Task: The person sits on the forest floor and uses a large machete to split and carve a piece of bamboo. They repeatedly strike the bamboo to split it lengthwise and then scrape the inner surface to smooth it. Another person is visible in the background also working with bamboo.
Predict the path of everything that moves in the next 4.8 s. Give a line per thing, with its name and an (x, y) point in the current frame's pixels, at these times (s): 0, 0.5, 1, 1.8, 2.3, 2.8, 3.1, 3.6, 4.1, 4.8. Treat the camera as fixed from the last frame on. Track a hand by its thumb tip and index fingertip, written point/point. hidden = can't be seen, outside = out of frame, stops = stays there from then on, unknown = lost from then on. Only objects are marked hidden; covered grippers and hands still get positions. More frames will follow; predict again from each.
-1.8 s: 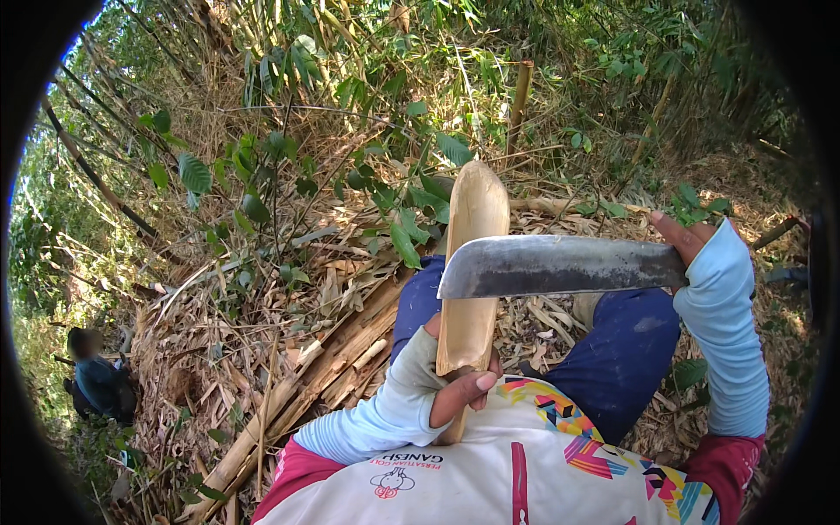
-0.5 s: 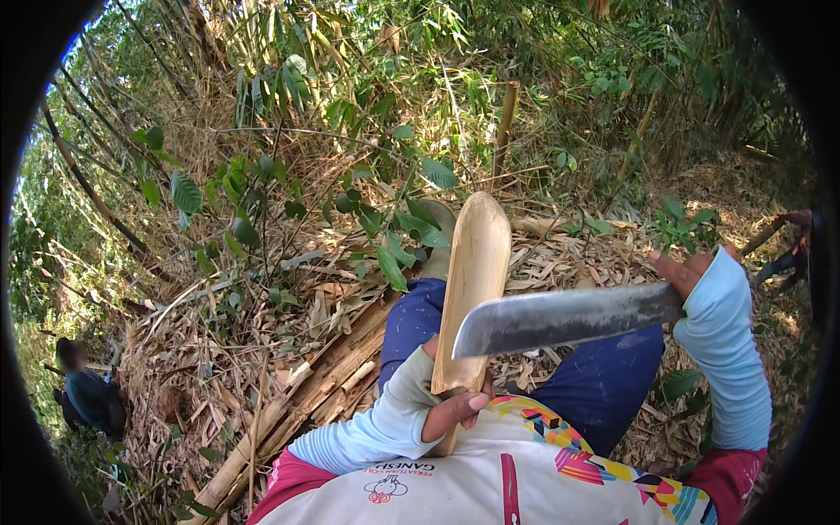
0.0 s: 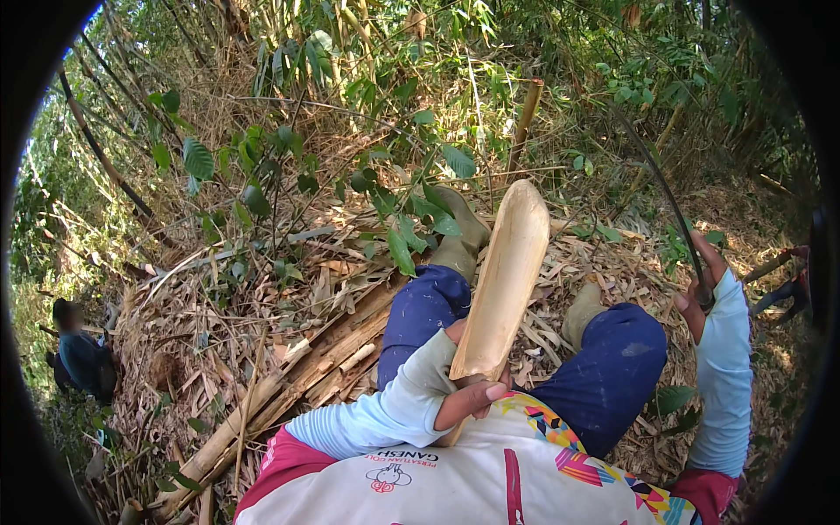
large dark-bladed machete with wooden handle: (677, 217) (564, 326) (525, 379) (528, 379) (525, 385) (524, 371) (528, 369) (604, 244) (536, 356) (522, 364)
left hand: (499, 389)/(502, 338) (497, 388)/(496, 326) (498, 409)/(488, 319) (505, 408)/(493, 320) (508, 416)/(484, 312) (505, 397)/(482, 318) (509, 394)/(491, 316) (511, 401)/(504, 325) (503, 402)/(501, 322) (501, 378)/(502, 344)
right hand: (679, 296)/(693, 242) (627, 368)/(620, 332) (588, 393)/(595, 376) (606, 392)/(584, 371) (600, 399)/(582, 375) (598, 387)/(579, 369) (594, 396)/(579, 367) (643, 313)/(643, 275) (606, 386)/(599, 348) (596, 393)/(579, 361)

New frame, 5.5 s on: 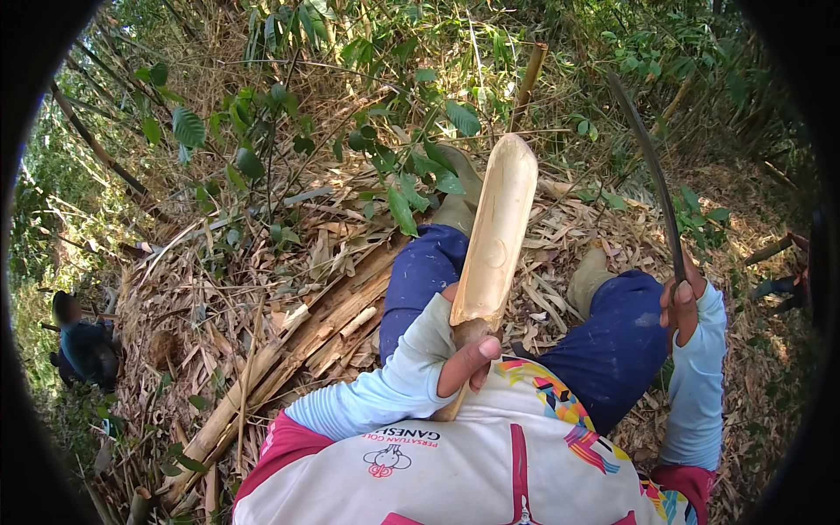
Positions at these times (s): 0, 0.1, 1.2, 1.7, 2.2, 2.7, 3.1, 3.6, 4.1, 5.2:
large dark-bladed machete with wooden handle: (664, 201) (660, 205) (585, 243) (562, 233) (602, 205) (660, 192) (643, 200) (660, 124) (563, 159) (483, 120)
carved bamboo scoop: (483, 282) (479, 281) (407, 232) (428, 227) (441, 236) (478, 246) (493, 251) (461, 240) (412, 196) (454, 188)
left hand: (496, 342)/(488, 283) (492, 342)/(484, 281) (394, 243)/(418, 227) (428, 242)/(445, 212) (434, 238)/(453, 222) (332, 221)/(345, 218) (416, 243)/(368, 201) (492, 285)/(471, 250) (451, 231)/(422, 181) (473, 236)/(461, 208)
right hand: (684, 285)/(674, 244) (681, 291)/(666, 254) (556, 332)/(574, 284) (524, 326)/(552, 267) (554, 306)/(580, 252) (599, 289)/(630, 233) (602, 278)/(619, 226) (621, 198)/(635, 148) (559, 233)/(567, 172) (485, 247)/(506, 170)

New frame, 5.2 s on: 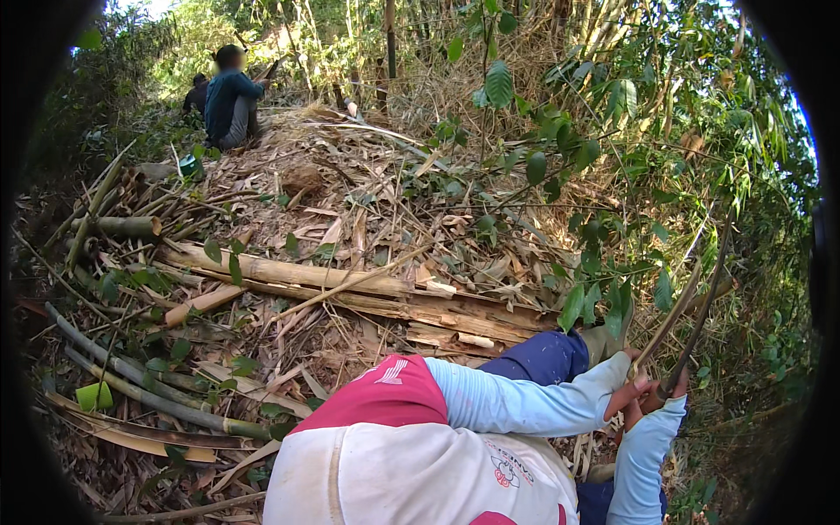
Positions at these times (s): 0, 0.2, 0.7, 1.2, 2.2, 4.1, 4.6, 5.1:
large dark-bladed machete with wooden handle: (701, 322) (698, 311) (696, 303) (684, 307) (711, 347) (706, 377) (694, 378) (697, 372)
carved bamboo scoop: (656, 341) (656, 336) (655, 332) (646, 333) (623, 306) (442, 184) (420, 219) (409, 222)
left hand: (641, 377)/(643, 354) (636, 384)/(637, 351) (632, 387)/(632, 352) (628, 373)/(639, 330) (619, 302)/(626, 310) (388, 176)/(388, 183) (403, 251)/(400, 245) (449, 250)/(443, 247)
right hand: (632, 389)/(682, 359) (639, 380)/(680, 354) (640, 367)/(673, 339) (641, 365)/(657, 335) (665, 381)/(686, 360) (664, 405)/(686, 387) (655, 405)/(677, 386) (654, 406)/(678, 386)

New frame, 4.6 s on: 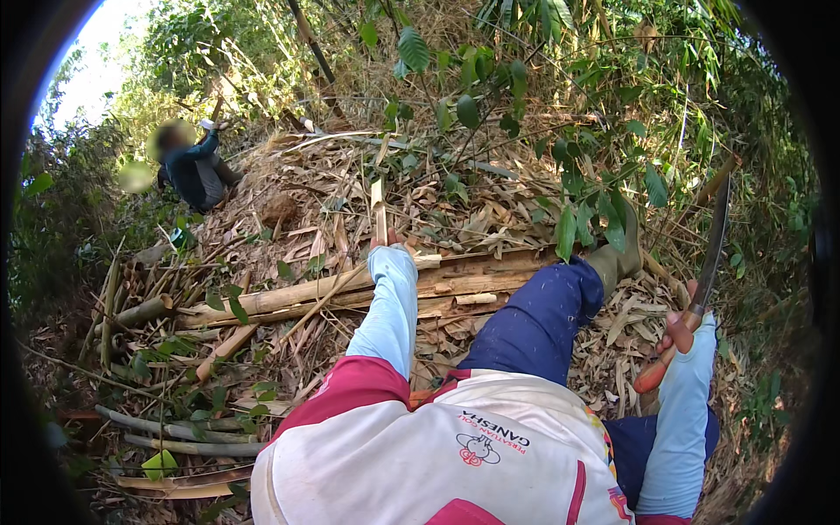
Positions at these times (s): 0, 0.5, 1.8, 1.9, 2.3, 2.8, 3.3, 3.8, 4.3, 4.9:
large dark-bladed machete with wooden handle: (709, 269) (709, 261) (692, 259) (692, 259) (703, 255) (703, 255) (699, 258) (696, 260) (691, 257) (687, 244)
carved bamboo scoop: (379, 206) (371, 212) (522, 213) (545, 219) (598, 239) (614, 251) (618, 257) (620, 260) (621, 272) (649, 295)
left hand: (375, 241)/(372, 236) (417, 223)/(411, 223) (539, 236)/(528, 209) (562, 247)/(553, 217) (609, 277)/(606, 237) (618, 296)/(622, 250) (621, 309)/(622, 257) (622, 313)/(624, 257) (632, 291)/(635, 235) (653, 232)/(677, 230)
right hand: (671, 313)/(693, 283) (670, 314)/(694, 284) (650, 326)/(676, 285) (650, 329)/(677, 286) (654, 336)/(687, 288) (651, 343)/(686, 290) (651, 345)/(684, 290) (650, 348)/(683, 293) (646, 349)/(680, 294) (645, 360)/(681, 301)

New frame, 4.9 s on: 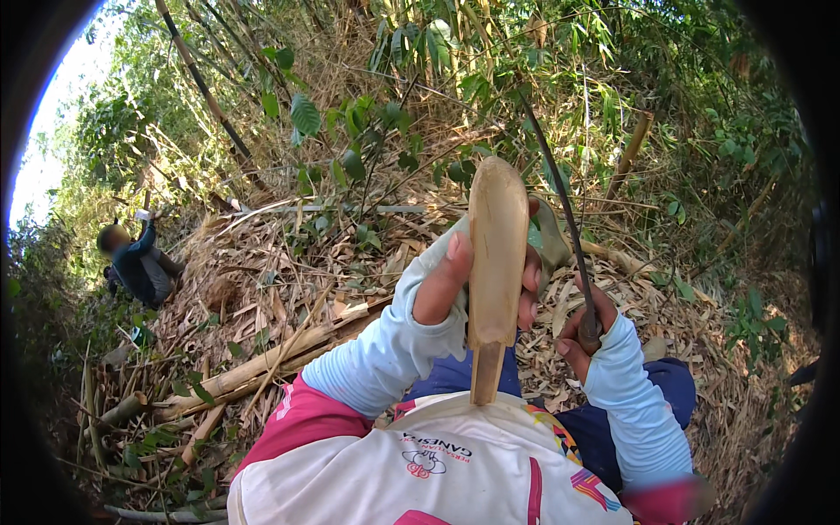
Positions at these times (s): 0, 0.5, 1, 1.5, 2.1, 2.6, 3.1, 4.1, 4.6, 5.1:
large dark-bladed machete with wooden handle: (570, 220) (595, 209) (547, 281) (541, 290) (537, 303) (539, 302) (538, 296) (532, 288) (531, 283) (524, 293)
carved bamboo scoop: (495, 289) (538, 277) (562, 212) (552, 225) (538, 236) (540, 240) (538, 240) (535, 233) (532, 223) (524, 228)
left hand: (451, 234)/(526, 215) (510, 244)/(563, 218) (571, 344)/(578, 239) (560, 352)/(565, 248) (540, 372)/(530, 199) (542, 359)/(535, 225) (532, 340)/(540, 273) (536, 334)/(541, 275) (544, 332)/(539, 261) (526, 346)/(544, 259)
right hand: (564, 344)/(580, 276) (620, 311)/(637, 263) (636, 331)/(636, 281) (636, 329)/(633, 279) (629, 334)/(626, 285) (625, 334)/(626, 286) (623, 333)/(625, 283) (618, 339)/(620, 282) (616, 341)/(613, 286) (603, 349)/(607, 287)

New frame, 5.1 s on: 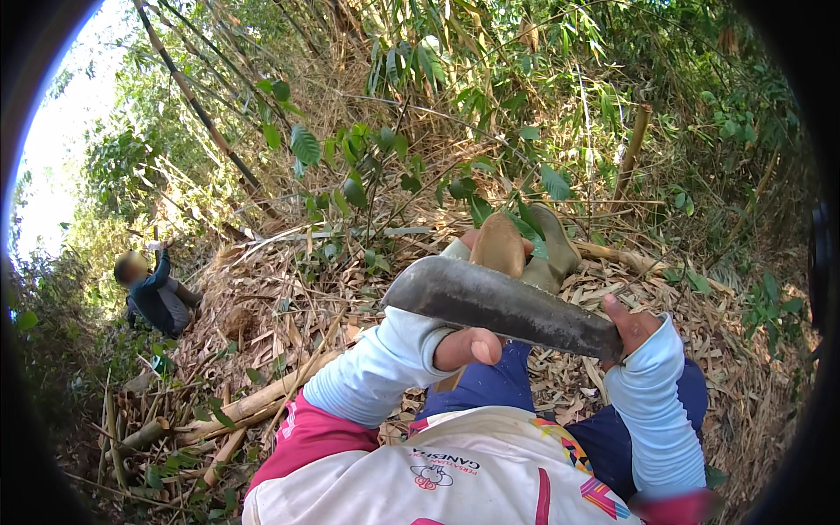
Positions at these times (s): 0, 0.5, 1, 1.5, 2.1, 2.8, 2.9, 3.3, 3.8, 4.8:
large dark-bladed machete with wooden handle: (522, 310) (525, 308) (527, 304) (522, 323) (523, 332) (523, 329) (524, 329) (524, 323) (523, 322) (520, 313)
carved bamboo scoop: (497, 255) (497, 251) (495, 248) (503, 269) (500, 276) (498, 276) (500, 276) (501, 271) (497, 269) (493, 265)
left hand: (495, 371)/(526, 280) (508, 340)/(523, 279) (497, 352)/(521, 293) (495, 394)/(524, 271) (492, 419)/(504, 272) (504, 394)/(518, 305) (508, 397)/(523, 309) (508, 383)/(511, 285) (504, 382)/(506, 300) (504, 367)/(500, 298)
right hand: (607, 360)/(604, 299) (616, 355)/(607, 297) (611, 361)/(609, 297) (615, 350)/(608, 300) (619, 350)/(606, 302) (620, 344)/(610, 299) (620, 344)/(610, 300) (620, 342)/(609, 297) (615, 345)/(607, 299) (611, 355)/(605, 301)

